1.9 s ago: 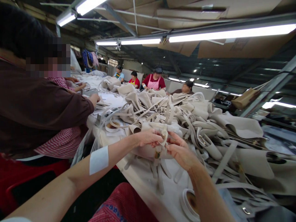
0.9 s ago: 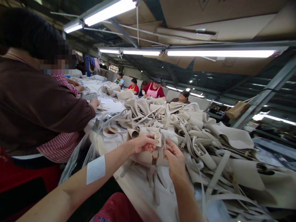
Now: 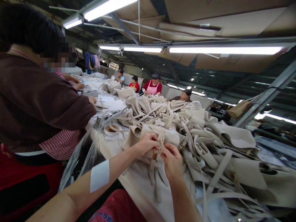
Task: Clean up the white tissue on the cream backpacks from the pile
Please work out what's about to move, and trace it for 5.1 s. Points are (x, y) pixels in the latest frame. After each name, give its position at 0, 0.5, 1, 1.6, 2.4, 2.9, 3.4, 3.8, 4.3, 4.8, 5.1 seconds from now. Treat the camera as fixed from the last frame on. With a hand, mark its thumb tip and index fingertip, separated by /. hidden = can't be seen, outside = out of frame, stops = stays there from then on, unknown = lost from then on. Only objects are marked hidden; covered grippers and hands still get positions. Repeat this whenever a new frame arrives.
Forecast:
cream strap tag with gold ring: (160, 144) (160, 144) (158, 149) (159, 151) (154, 156) (154, 155) (158, 158) (158, 159) (151, 169) (153, 178) (152, 178)
white tissue sheet: hidden hidden hidden hidden outside outside outside outside (192, 216) (167, 197) (154, 187)
left hand: (162, 146)/(157, 143) (159, 146)/(157, 147) (161, 149)/(157, 145) (156, 149)/(157, 151) (165, 146)/(163, 146) (163, 150)/(162, 148) (163, 154)/(163, 154) (162, 155)/(161, 153) (162, 159)/(157, 160) (162, 166)/(157, 160) (159, 166)/(153, 161)
right hand: (163, 146)/(166, 145) (161, 147)/(163, 147) (158, 149)/(161, 146) (157, 152)/(157, 148) (152, 171)/(148, 168) (232, 213)/(227, 206) (237, 213)/(234, 216) (222, 207)/(224, 206) (200, 203)/(196, 200) unknown

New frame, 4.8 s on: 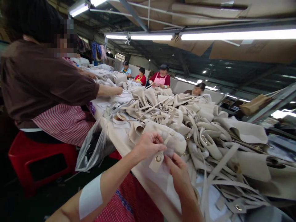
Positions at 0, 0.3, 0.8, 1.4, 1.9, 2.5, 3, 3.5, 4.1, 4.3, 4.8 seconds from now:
cream strap tag with gold ring: (158, 159) (157, 159) (153, 157) (154, 153) (156, 160) (152, 155) (154, 156) (156, 156) (154, 152) stops
white tissue sheet: (169, 173) (158, 165) (160, 182) (165, 161) (166, 166) (161, 161) (160, 158) (163, 158) (158, 156) stops
left hand: (166, 149)/(161, 145) (163, 150)/(158, 145) (163, 147)/(160, 146) (160, 147)/(158, 148) (163, 152)/(161, 152) (159, 149)/(158, 145) (155, 147)/(153, 151) (153, 152)/(159, 152) (154, 151)/(149, 155) (155, 152)/(149, 156) (138, 149)/(148, 149)

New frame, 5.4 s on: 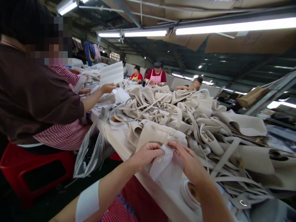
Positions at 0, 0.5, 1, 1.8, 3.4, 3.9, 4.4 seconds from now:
white tissue sheet: (161, 163) (181, 170) (167, 168) (163, 167) (158, 158) (158, 156) (154, 152)
left hand: (168, 153)/(163, 156) (175, 155)/(168, 160) (169, 145)/(167, 146) (162, 156)/(164, 153) (165, 152)/(160, 153) (164, 151)/(159, 151) (162, 146)/(159, 148)
right hand: (176, 143)/(167, 146) (166, 171)/(161, 170) (166, 181)/(165, 168) (168, 153)/(165, 157) (272, 209)/(259, 202) outside unknown

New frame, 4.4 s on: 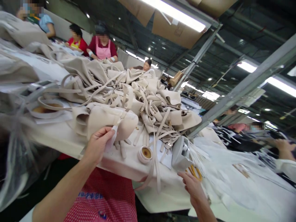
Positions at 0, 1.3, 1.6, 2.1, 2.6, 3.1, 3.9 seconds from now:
cream backpack: (107, 122) (107, 122) (107, 122) (107, 122) (107, 122) (107, 122) (116, 132)
white tissue sheet: (111, 139) (113, 144) (108, 154) (113, 151) (113, 147) (113, 160) (108, 148)
left hand: (119, 131)/(116, 133) (115, 135)/(110, 139) (116, 138)/(114, 138) (117, 142)/(109, 138) (117, 140)/(107, 137) (118, 148)/(116, 143) (92, 142)/(94, 138)

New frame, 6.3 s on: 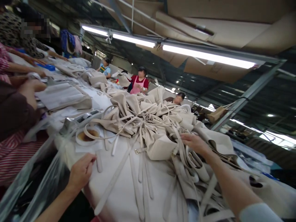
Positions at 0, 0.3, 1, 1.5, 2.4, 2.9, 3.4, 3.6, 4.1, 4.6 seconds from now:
cream backpack: (160, 145) (157, 146) (160, 156) (166, 162) (151, 171) (167, 199) (180, 207) (182, 210) (177, 198) (148, 178)
right hand: (179, 138)/(179, 134) (162, 150)/(160, 139) (158, 180)/(156, 184) (166, 194)/(162, 195) outside unknown

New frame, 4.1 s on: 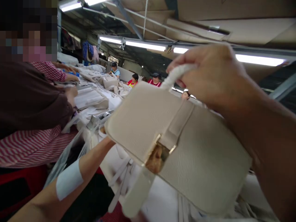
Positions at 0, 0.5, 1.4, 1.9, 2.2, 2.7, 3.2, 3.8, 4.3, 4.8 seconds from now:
cream backpack: (176, 148) (159, 164) (168, 164) (172, 166) (167, 164) (161, 173) (157, 178) stops
cream strap tag with gold ring: hidden hidden hidden (237, 221) (229, 213) (174, 163) (169, 170) (174, 149) (168, 149) (170, 147)
right hand: (175, 61)/(167, 63) (167, 131)/(164, 130) (193, 155)/(191, 144) outside outside (166, 145)/(169, 145) (169, 147)/(166, 151) (172, 159)/(166, 152) (166, 153)/(165, 144) (173, 155)/(174, 149)

